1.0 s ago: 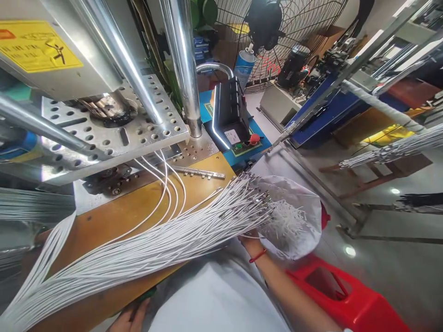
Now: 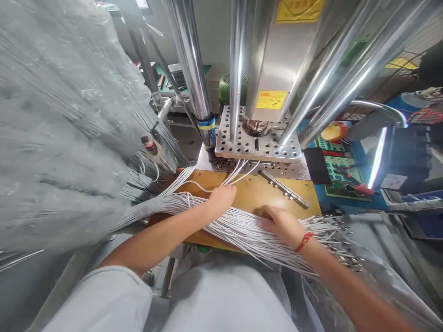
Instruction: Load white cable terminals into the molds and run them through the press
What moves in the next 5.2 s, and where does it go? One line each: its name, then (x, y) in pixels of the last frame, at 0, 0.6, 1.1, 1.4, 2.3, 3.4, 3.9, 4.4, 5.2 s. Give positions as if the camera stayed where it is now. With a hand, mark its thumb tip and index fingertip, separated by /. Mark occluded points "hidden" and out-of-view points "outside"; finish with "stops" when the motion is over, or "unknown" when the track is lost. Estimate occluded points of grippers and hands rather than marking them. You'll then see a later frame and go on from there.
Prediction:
metal mold bar: (284, 189) (284, 189) (284, 189) (284, 189) (284, 189) (279, 187) (275, 195) stops
small bunch of white cables: hidden (254, 206) (252, 207) (252, 215) (248, 227) (251, 217) (257, 219) stops
left hand: (230, 195)/(232, 194) (239, 204)/(235, 209) (240, 206)/(239, 208) (230, 223)/(229, 225) (261, 217)/(261, 224) (270, 205)/(266, 211) (274, 208)/(271, 215) unknown
right hand: (262, 219)/(264, 211) (271, 221)/(278, 216) (268, 217)/(267, 205) (275, 213)/(274, 216) (292, 209)/(292, 200) (294, 201)/(296, 201) (282, 208)/(279, 203) stops

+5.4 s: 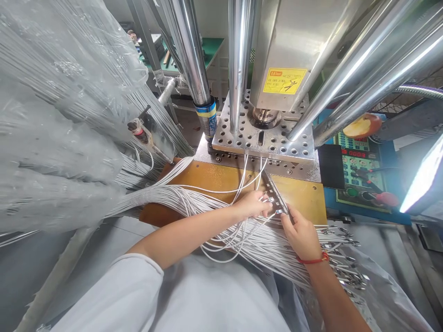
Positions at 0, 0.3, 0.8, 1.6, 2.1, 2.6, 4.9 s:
metal mold bar: (278, 196) (278, 195) (276, 197) (278, 198) (278, 202) (284, 202) (279, 216)
metal mold bar: hidden hidden hidden (256, 138) (256, 138) (256, 138) (262, 150)
small bunch of white cables: (248, 179) (248, 179) (248, 179) (248, 179) (248, 179) (248, 179) (234, 157)
left hand: (274, 205)/(270, 204) (275, 207)/(270, 208) (274, 209)/(269, 211) (266, 194)/(267, 200) (266, 197)/(268, 203) (267, 190)/(264, 197) (238, 155)/(241, 167)
right hand: (284, 214)/(281, 206) (284, 214)/(281, 206) (282, 217)/(281, 205) (284, 215)/(282, 206) (281, 221)/(283, 207) (291, 222)/(289, 212) (278, 145)/(286, 152)

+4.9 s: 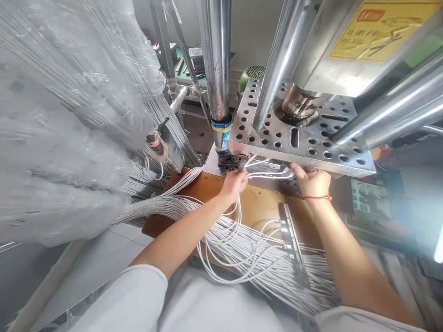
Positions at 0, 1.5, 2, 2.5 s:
metal mold bar: (273, 169) (297, 199) stops
small bunch of white cables: (246, 173) (187, 181) stops
small bunch of white cables: (263, 240) (263, 192) (259, 187) (259, 191)
left hand: (253, 173)/(253, 185) (242, 207)/(240, 214) (251, 178)/(252, 180) unknown

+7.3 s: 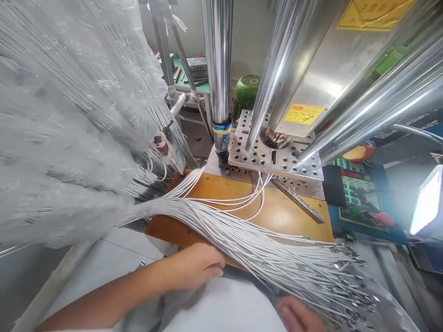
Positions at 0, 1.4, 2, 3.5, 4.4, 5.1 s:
metal mold bar: (298, 199) (298, 199) (298, 199) (295, 196) (288, 205) (286, 205)
small bunch of white cables: hidden (252, 223) (249, 256) (257, 235) (262, 232) (262, 233)
left hand: (221, 267)/(223, 271) (240, 223)/(242, 222) (266, 256)/(260, 263) (280, 219)/(280, 225) (286, 224)/(284, 228) (286, 224)/(284, 230)
right hand: (291, 294)/(285, 295) (269, 229)/(266, 233) (264, 232)/(263, 233) (310, 214)/(315, 213) (292, 224)/(288, 214) (291, 225)/(288, 213)

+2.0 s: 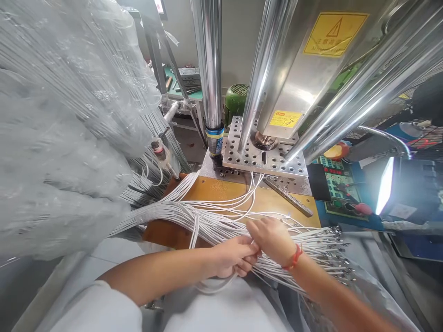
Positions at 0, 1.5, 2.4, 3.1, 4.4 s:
metal mold bar: (287, 196) (284, 193) (279, 202) (277, 201) (279, 206)
small bunch of white cables: (246, 251) (253, 231) (257, 229) stops
left hand: (261, 248)/(257, 256) (272, 215)/(273, 221) (278, 220)/(276, 224) (278, 220)/(277, 226) (278, 214)/(276, 220)
right hand: (259, 228)/(257, 229) (299, 209)/(303, 208) (283, 219)/(280, 210) (283, 220)/(279, 210) (284, 223)/(282, 210)

